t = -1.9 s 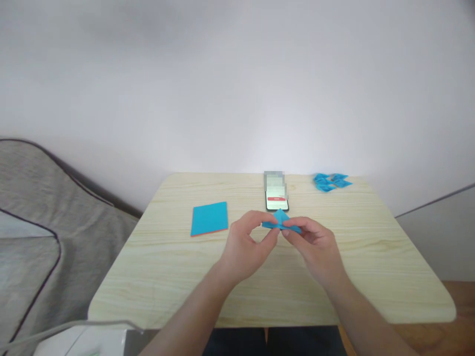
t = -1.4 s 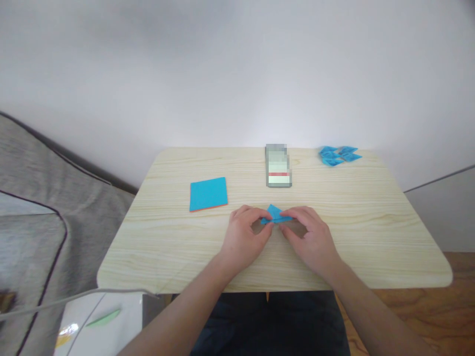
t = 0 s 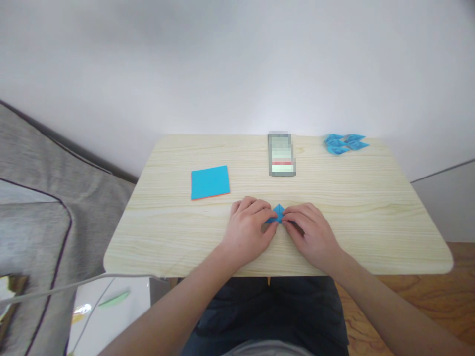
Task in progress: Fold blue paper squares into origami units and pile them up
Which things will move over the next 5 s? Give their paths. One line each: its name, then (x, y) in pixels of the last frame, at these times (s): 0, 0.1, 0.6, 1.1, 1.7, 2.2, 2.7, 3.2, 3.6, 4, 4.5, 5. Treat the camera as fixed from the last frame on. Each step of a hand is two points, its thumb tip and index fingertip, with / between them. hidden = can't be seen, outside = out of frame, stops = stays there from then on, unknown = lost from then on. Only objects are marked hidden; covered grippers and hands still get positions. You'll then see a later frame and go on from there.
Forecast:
left hand: (275, 222)/(278, 219) (275, 220)/(277, 220) (272, 219)/(269, 220) (271, 218)/(267, 219) (270, 216)/(264, 218) (265, 212)/(273, 209) (269, 214)/(277, 205) (274, 219)/(282, 207) (275, 213)/(278, 205) (282, 224)/(287, 224) (269, 222)/(279, 221) (271, 219)/(277, 219)
right hand: (286, 224)/(281, 222) (287, 223)/(282, 221) (290, 219)/(293, 219) (291, 219)/(293, 220) (294, 218)/(295, 213) (296, 224)/(280, 218) (288, 236)/(280, 221) (290, 235)/(284, 223) (286, 223)/(281, 220) (291, 210)/(285, 221) (285, 217)/(289, 226) (284, 215)/(288, 221)

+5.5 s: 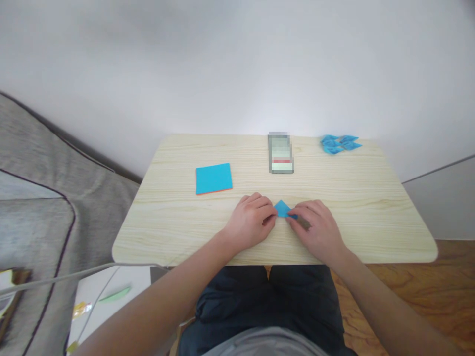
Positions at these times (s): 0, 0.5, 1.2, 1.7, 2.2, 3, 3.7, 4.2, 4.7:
folded blue origami paper: (282, 210) (282, 208) (282, 208) (282, 208) (283, 209) (282, 209) (280, 207) (279, 203) (285, 173)
left hand: (274, 216)/(277, 217) (275, 214)/(271, 214) (278, 211)/(270, 213) (277, 213)/(271, 210) (274, 212)/(272, 210) (272, 212)/(276, 210) (273, 217)/(278, 210) (271, 208)/(272, 210) (284, 177)/(283, 171)
right hand: (291, 219)/(289, 216) (293, 215)/(293, 215) (291, 212)/(294, 215) (290, 212)/(296, 213) (297, 214)/(300, 215) (296, 212)/(296, 209) (287, 213)/(286, 210) (287, 206)/(285, 205) (291, 180)/(285, 176)

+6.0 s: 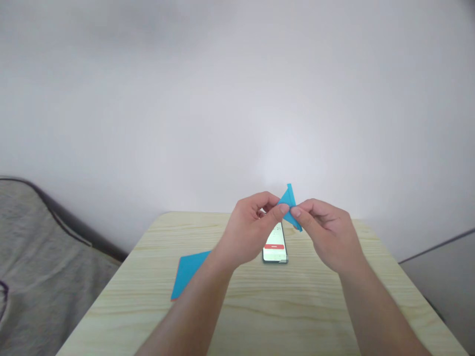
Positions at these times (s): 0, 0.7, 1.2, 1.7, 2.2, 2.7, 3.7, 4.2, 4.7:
folded blue origami paper: (289, 206) (284, 196) (293, 210) (297, 212) (301, 215) (316, 226) (306, 228) (292, 220) (294, 210)
left hand: (292, 208)/(288, 215) (280, 195)/(282, 198) (284, 202)/(290, 194) (288, 202)/(291, 196) (294, 215)/(293, 205) (308, 236)/(311, 215) (298, 221)/(299, 214) (291, 204)/(287, 208) (294, 207)/(289, 194)
right hand: (294, 210)/(293, 220) (290, 215)/(287, 229) (303, 211)/(296, 220) (305, 210)/(299, 221) (302, 213)/(298, 220) (297, 225)/(301, 232) (298, 217)/(300, 210) (292, 219)/(295, 223) (293, 212)/(296, 216)

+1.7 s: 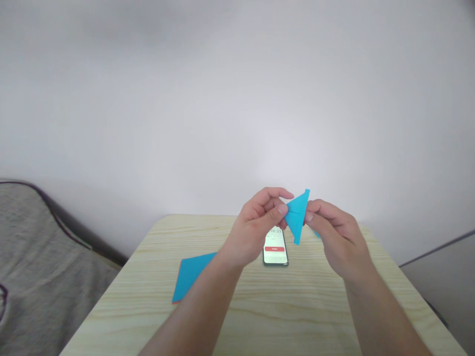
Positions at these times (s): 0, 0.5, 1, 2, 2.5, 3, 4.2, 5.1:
folded blue origami paper: (298, 215) (302, 218) (317, 228) (306, 231) (293, 222) (294, 213) stops
left hand: (289, 205)/(292, 199) (296, 217)/(294, 208) (309, 238)/(311, 218) (299, 223)/(300, 216) (292, 207)/(288, 210) (295, 210)/(290, 198) (299, 226)/(301, 222) (295, 214)/(292, 213)
right hand: (306, 213)/(300, 224) (302, 216)/(299, 222) (298, 228)/(302, 234) (299, 220)/(301, 213) (293, 222)/(296, 226) (294, 215)/(296, 219) (303, 216)/(302, 210) (300, 217)/(301, 218)

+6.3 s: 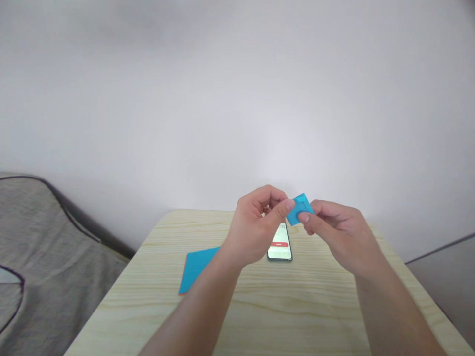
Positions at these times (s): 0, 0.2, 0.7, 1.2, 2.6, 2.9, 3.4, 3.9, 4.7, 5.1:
folded blue origami paper: (300, 209) (300, 206) (298, 207) (300, 207) (300, 210) (299, 208) (306, 220) (303, 225) (304, 213) (308, 213)
left hand: (299, 204)/(290, 210) (295, 201)/(289, 207) (299, 207)/(298, 213) (300, 210)/(300, 212) (299, 205)/(293, 214) (301, 206)/(294, 211) (300, 210)/(295, 219) (301, 212)/(293, 221) (307, 213)/(295, 228) (304, 213)/(294, 226)
right hand: (301, 215)/(307, 230) (302, 214)/(302, 220) (306, 217)/(308, 212) (310, 215)/(311, 211) (307, 213)/(302, 225) (315, 209)/(307, 221) (310, 208)/(308, 218) (309, 216)/(312, 229) (308, 213)/(306, 225) (310, 213)/(310, 226)

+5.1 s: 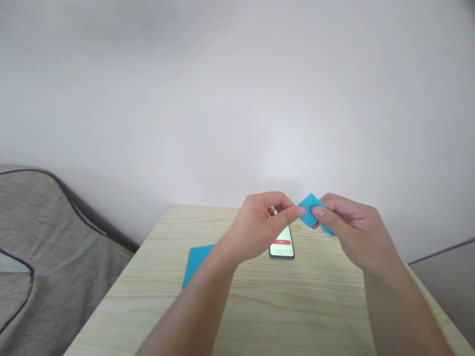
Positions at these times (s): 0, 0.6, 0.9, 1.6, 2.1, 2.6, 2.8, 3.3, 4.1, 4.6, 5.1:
folded blue origami paper: (311, 210) (306, 206) (308, 201) (311, 198) (314, 260) (281, 323) (278, 325) (280, 329) stops
left hand: (307, 210)/(297, 223) (297, 200)/(289, 214) (302, 200)/(298, 221) (311, 211)/(303, 221) (322, 238)/(322, 239) (273, 330)/(284, 323) (272, 333)/(280, 328) (272, 335)/(278, 338) (271, 328)/(270, 332) (275, 320)/(271, 324) (275, 324)/(270, 322)
right hand: (314, 210)/(313, 223) (318, 210)/(316, 225) (322, 205)/(317, 219) (317, 206)/(316, 207) (319, 262)/(320, 262) (293, 329)/(288, 331) (290, 336)/(283, 337) (297, 347)/(283, 336) (293, 330)/(291, 330) (292, 327)/(296, 332) (292, 325)/(295, 330)

